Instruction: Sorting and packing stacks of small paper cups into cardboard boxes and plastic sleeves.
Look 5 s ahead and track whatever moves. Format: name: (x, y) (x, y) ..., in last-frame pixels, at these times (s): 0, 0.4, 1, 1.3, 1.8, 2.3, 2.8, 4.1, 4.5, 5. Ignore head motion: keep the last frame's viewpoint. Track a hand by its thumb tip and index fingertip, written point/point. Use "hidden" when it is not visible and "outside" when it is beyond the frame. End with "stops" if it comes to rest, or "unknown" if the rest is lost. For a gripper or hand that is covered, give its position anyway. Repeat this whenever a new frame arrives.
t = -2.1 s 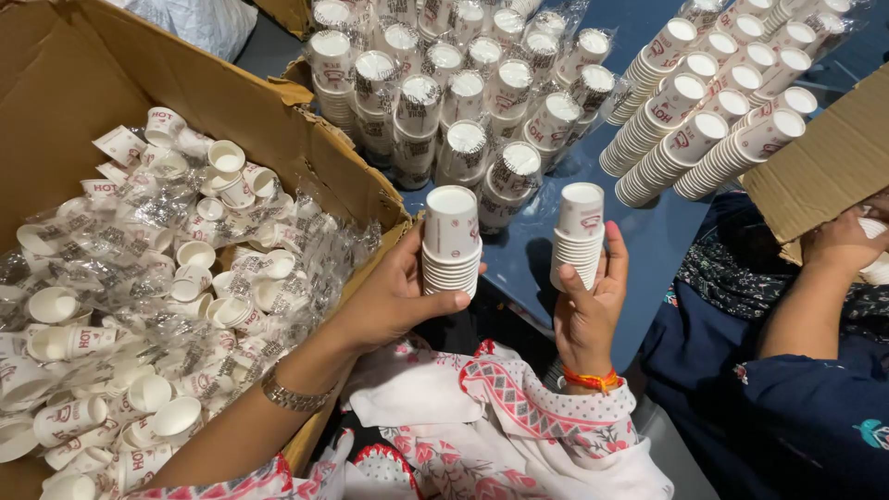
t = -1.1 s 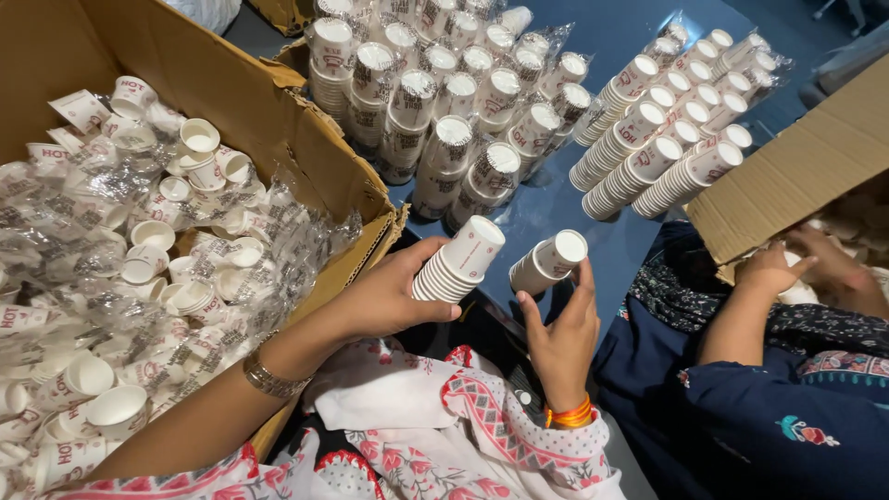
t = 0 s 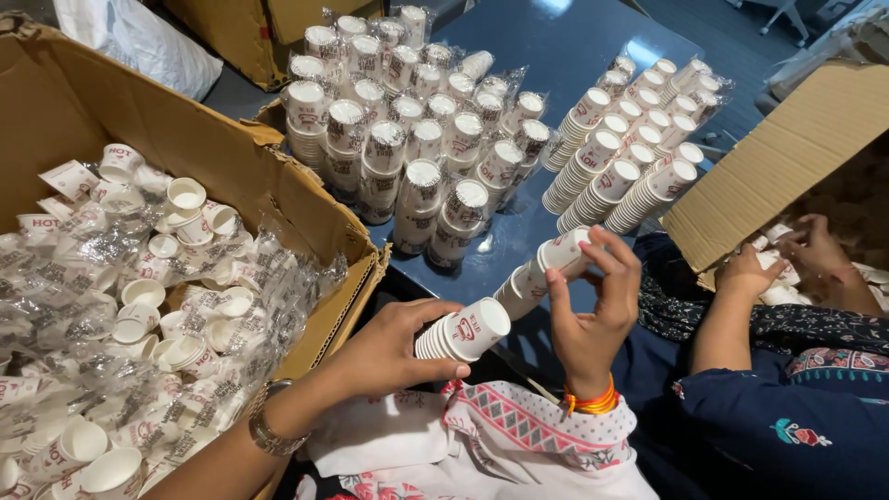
stack of white paper cups: (525, 287) (532, 288) (522, 284) (522, 268) (521, 254) (527, 200) stops
stack of white paper cups: (463, 332) (465, 325) (457, 323) (457, 313) (452, 309) (452, 320) (454, 315) (439, 300) stops
short stack of white paper cups: hidden hidden hidden hidden hidden hidden hidden hidden (511, 310) (498, 334)
left hand: (465, 375)/(467, 321) (469, 370)/(466, 311) (460, 367)/(465, 311) (467, 352)/(467, 312) (463, 346)/(463, 299) (456, 349)/(466, 297) (461, 352)/(461, 295) (453, 332)/(453, 278) (453, 340)/(449, 291) (453, 344)/(449, 283)
right hand: (552, 269)/(583, 244) (531, 296)/(551, 268) (459, 346)/(481, 302) (500, 311)/(529, 270) (521, 269)/(544, 244) (465, 329)/(470, 299) (558, 281)/(578, 264) (444, 320)/(456, 277) (507, 298)/(531, 274) (461, 316)/(455, 290)

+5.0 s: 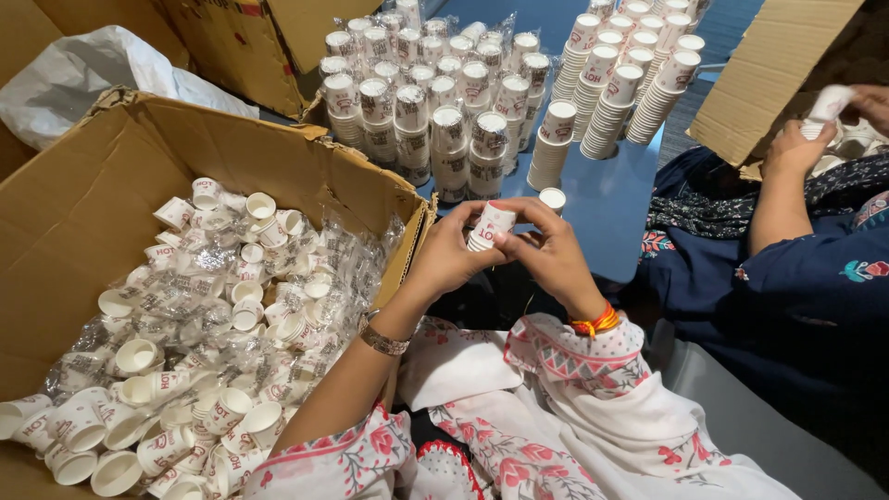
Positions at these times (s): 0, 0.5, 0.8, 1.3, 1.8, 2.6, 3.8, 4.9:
stack of white paper cups: (489, 228) (497, 235) (498, 237) (503, 242) (496, 237) (500, 231) (496, 216) (537, 140)
short stack of white paper cups: (550, 203) (550, 203) (546, 206) (550, 200) (528, 187) stops
left hand: (509, 258)/(494, 210) (514, 262)/(497, 216) (516, 265)/(497, 216) (515, 271)/(505, 224) (504, 266)/(491, 220) (511, 260)/(500, 218) (511, 242)/(497, 206) (392, 267)/(371, 238)
right hand: (510, 227)/(500, 208) (548, 193)/(557, 169) (533, 215)/(541, 188) (542, 205)/(556, 194) (489, 242)/(492, 213) (563, 175)/(583, 151) (550, 166)/(565, 139) (537, 155)/(553, 127)

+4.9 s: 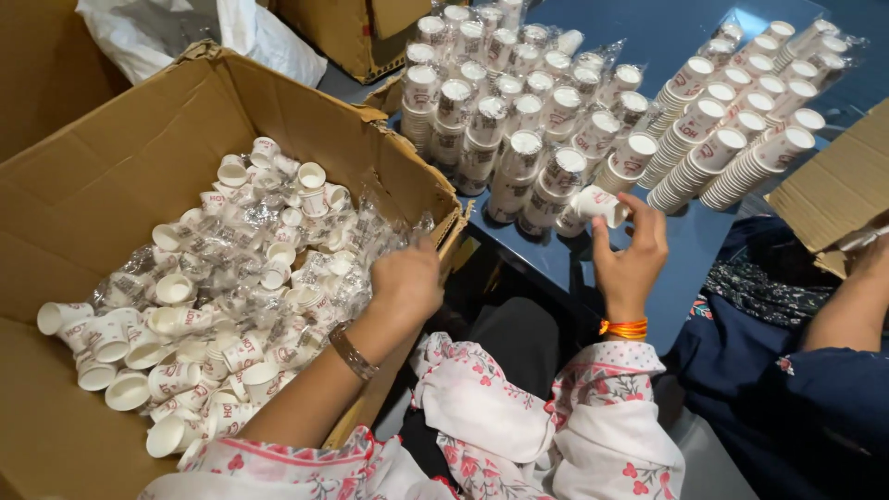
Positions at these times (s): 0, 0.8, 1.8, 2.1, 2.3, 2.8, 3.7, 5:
left hand: (429, 284)/(417, 251) (439, 227)/(423, 222) (168, 206)/(172, 190) (173, 209)/(178, 192) (201, 183)/(216, 177) (320, 273)/(303, 253) (257, 221)/(258, 226) (202, 112)/(205, 94)
right hand: (596, 219)/(620, 198) (554, 208)/(568, 194) (236, 448)/(240, 378) (259, 463)/(263, 401) (299, 339)/(297, 324) (314, 276)/(320, 262) (257, 349)/(256, 306) (307, 367)/(311, 302)

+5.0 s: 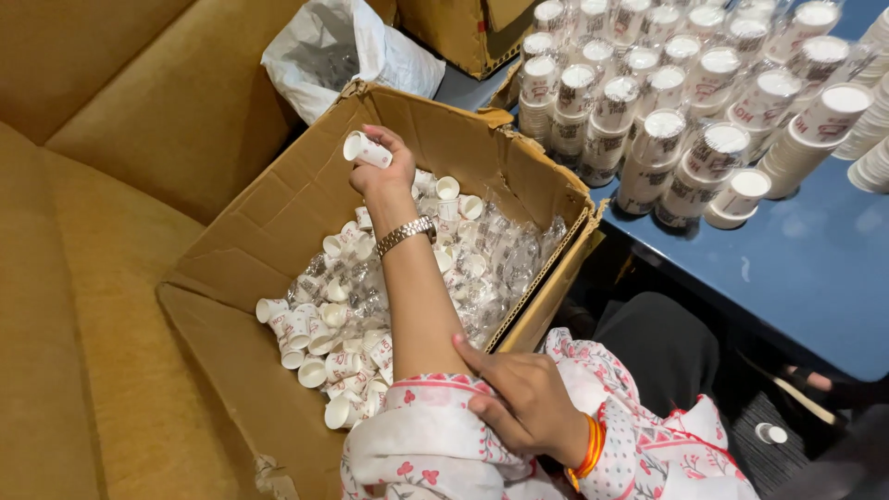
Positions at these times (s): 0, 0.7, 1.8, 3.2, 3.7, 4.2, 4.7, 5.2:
stack of white paper cups with red print: (368, 150) (549, 168) (462, 211) (440, 269) (450, 264) (453, 225) (460, 244) (462, 242)
left hand: (352, 147)/(354, 131) (554, 136)/(554, 137) (455, 186)/(456, 186) (424, 235)/(438, 228) (437, 280)/(413, 269) (433, 233)/(452, 217) (422, 279)/(424, 279) (422, 252)/(401, 247)
right hand: (471, 392)/(467, 327) (509, 227)/(437, 223) (463, 196)/(463, 173) (428, 295)/(405, 241) (439, 279)/(457, 254) (457, 224)/(455, 217) (445, 255)/(460, 212) (446, 253)/(452, 223)

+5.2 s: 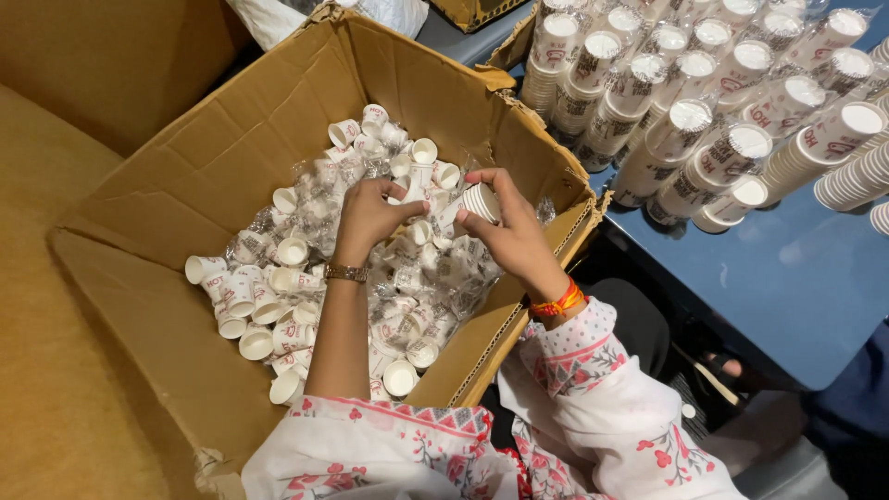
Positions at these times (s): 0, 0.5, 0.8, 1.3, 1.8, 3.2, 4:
stack of white paper cups with red print: (479, 204) (470, 196) (446, 211) (510, 174) (477, 204) (451, 213) (479, 202)
left hand: (422, 209)/(396, 199) (440, 264)/(427, 209) (446, 242)/(422, 196) (458, 230)/(439, 178) (468, 256)/(468, 146) (447, 238)/(460, 169) (409, 258)/(415, 234)
right hand: (460, 215)/(471, 182) (467, 204)/(476, 172) (448, 221)/(451, 189) (501, 177)/(525, 148) (467, 218)/(478, 185) (454, 228)/(460, 193) (467, 210)/(484, 185)

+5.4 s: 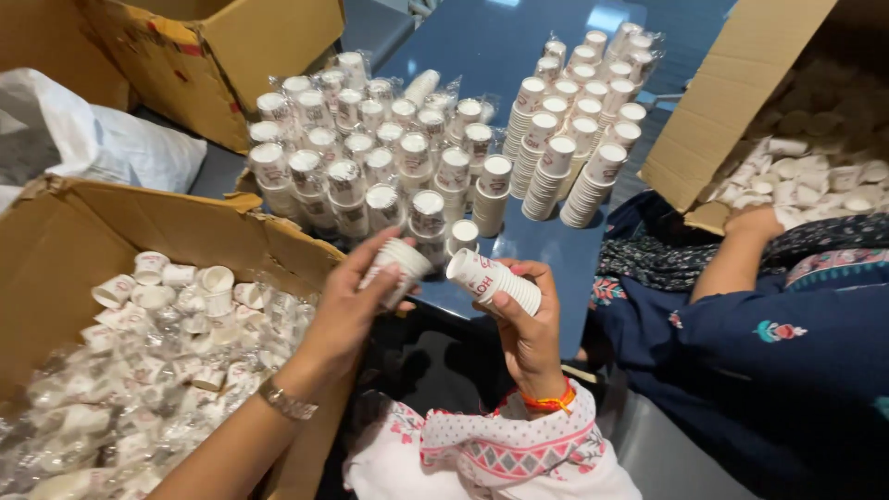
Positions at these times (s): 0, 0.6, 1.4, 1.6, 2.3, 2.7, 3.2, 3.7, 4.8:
short stack of white paper cups: (463, 237) (463, 237) (475, 240) (501, 258) hidden hidden hidden hidden hidden
stack of white paper cups with red print: (495, 283) (509, 295) (485, 285) (483, 282) (484, 282) (485, 263) (487, 237) (487, 245) (485, 236)
left hand: (396, 268)/(398, 230) (498, 300)/(493, 258) (502, 310)/(484, 263) (498, 309)/(479, 270) (491, 319)/(477, 277) (481, 316)/(466, 270) (482, 315)/(464, 264) (260, 266)/(248, 276) (456, 301)/(480, 266)
right hand: (498, 294)/(513, 271) (519, 309)/(520, 273) (476, 259)/(466, 226) (491, 286)/(488, 248) (474, 303)/(490, 248) (476, 298)/(483, 268) (477, 272)/(494, 256) (477, 280)/(504, 238) (522, 280)/(521, 272)

